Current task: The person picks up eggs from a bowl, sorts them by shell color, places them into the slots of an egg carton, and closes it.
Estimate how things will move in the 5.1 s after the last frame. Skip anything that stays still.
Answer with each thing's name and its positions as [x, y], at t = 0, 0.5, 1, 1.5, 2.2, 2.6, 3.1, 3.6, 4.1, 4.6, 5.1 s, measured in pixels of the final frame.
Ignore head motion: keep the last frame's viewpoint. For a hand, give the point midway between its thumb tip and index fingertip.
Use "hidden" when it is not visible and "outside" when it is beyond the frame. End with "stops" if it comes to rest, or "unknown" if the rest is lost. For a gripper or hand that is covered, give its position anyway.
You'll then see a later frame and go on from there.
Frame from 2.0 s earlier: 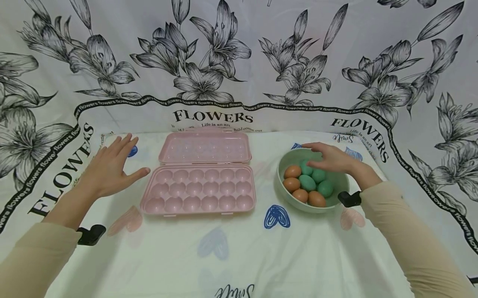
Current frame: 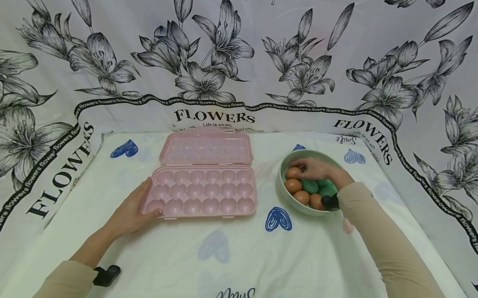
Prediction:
brown egg: [294, 173] [293, 173] [295, 171] [299, 164] [287, 157] [267, 156] [242, 158] [218, 162] [191, 169] [172, 171] [164, 174]
right hand: [288, 171] [288, 171] [290, 170] [292, 162] [280, 156] [260, 155] [236, 157] [210, 163] [184, 169] [163, 171] [155, 173]

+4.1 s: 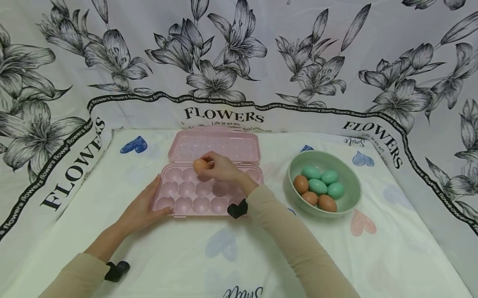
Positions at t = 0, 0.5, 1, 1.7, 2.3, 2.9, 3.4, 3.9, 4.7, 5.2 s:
brown egg: [202, 166] [182, 168] [174, 171] stops
right hand: [194, 167] [174, 168] [165, 170] [168, 170] [169, 165] [197, 149] [246, 135] [278, 149] [297, 169] [297, 175]

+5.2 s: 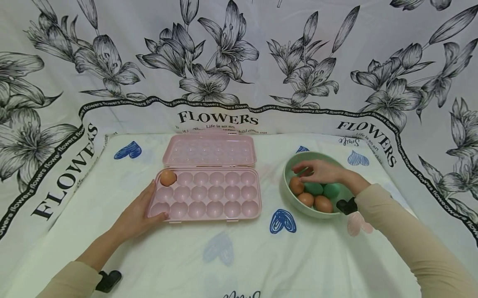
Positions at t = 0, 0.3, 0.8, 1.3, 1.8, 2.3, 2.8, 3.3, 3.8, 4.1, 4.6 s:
brown egg: [297, 185] [297, 185] [298, 185] [298, 185] [300, 180] [302, 171] [290, 161] [264, 156] [235, 161] [218, 161] [197, 167]
right hand: [292, 177] [291, 179] [290, 182] [290, 185] [291, 179] [293, 169] [281, 160] [256, 156] [226, 162] [208, 162] [187, 167]

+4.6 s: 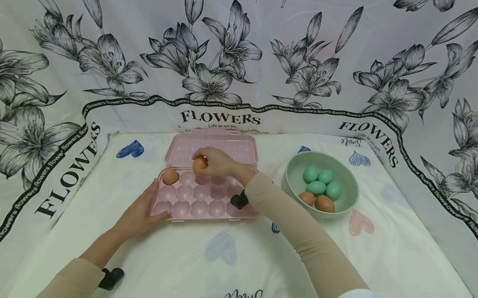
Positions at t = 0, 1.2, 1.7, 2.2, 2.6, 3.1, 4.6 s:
brown egg: [200, 166] [185, 173] [185, 174] stops
right hand: [190, 166] [174, 173] [174, 176] [176, 176] [182, 174] [201, 164] [292, 175]

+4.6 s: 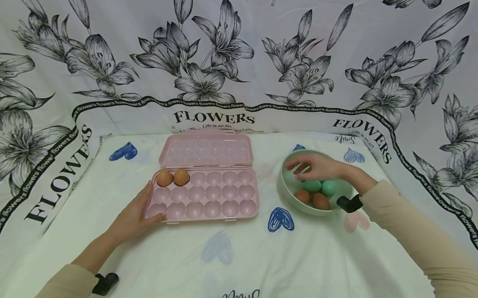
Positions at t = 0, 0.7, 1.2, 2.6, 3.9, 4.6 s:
brown egg: [302, 196] [302, 196] [301, 195] [301, 191] [279, 163] [245, 162]
right hand: [286, 173] [296, 190] [294, 194] [292, 191] [271, 163] [237, 162]

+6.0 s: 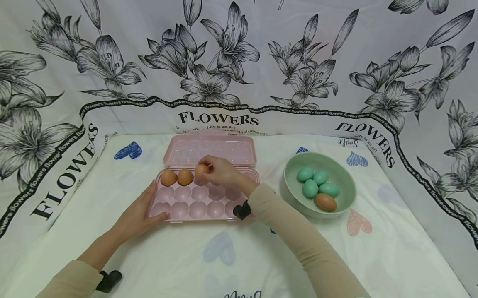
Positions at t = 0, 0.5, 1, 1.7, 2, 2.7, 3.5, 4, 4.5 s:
right hand: [194, 170] [192, 175] [193, 176] [194, 174] [201, 168] [235, 155] [293, 167] [312, 180] [317, 194]

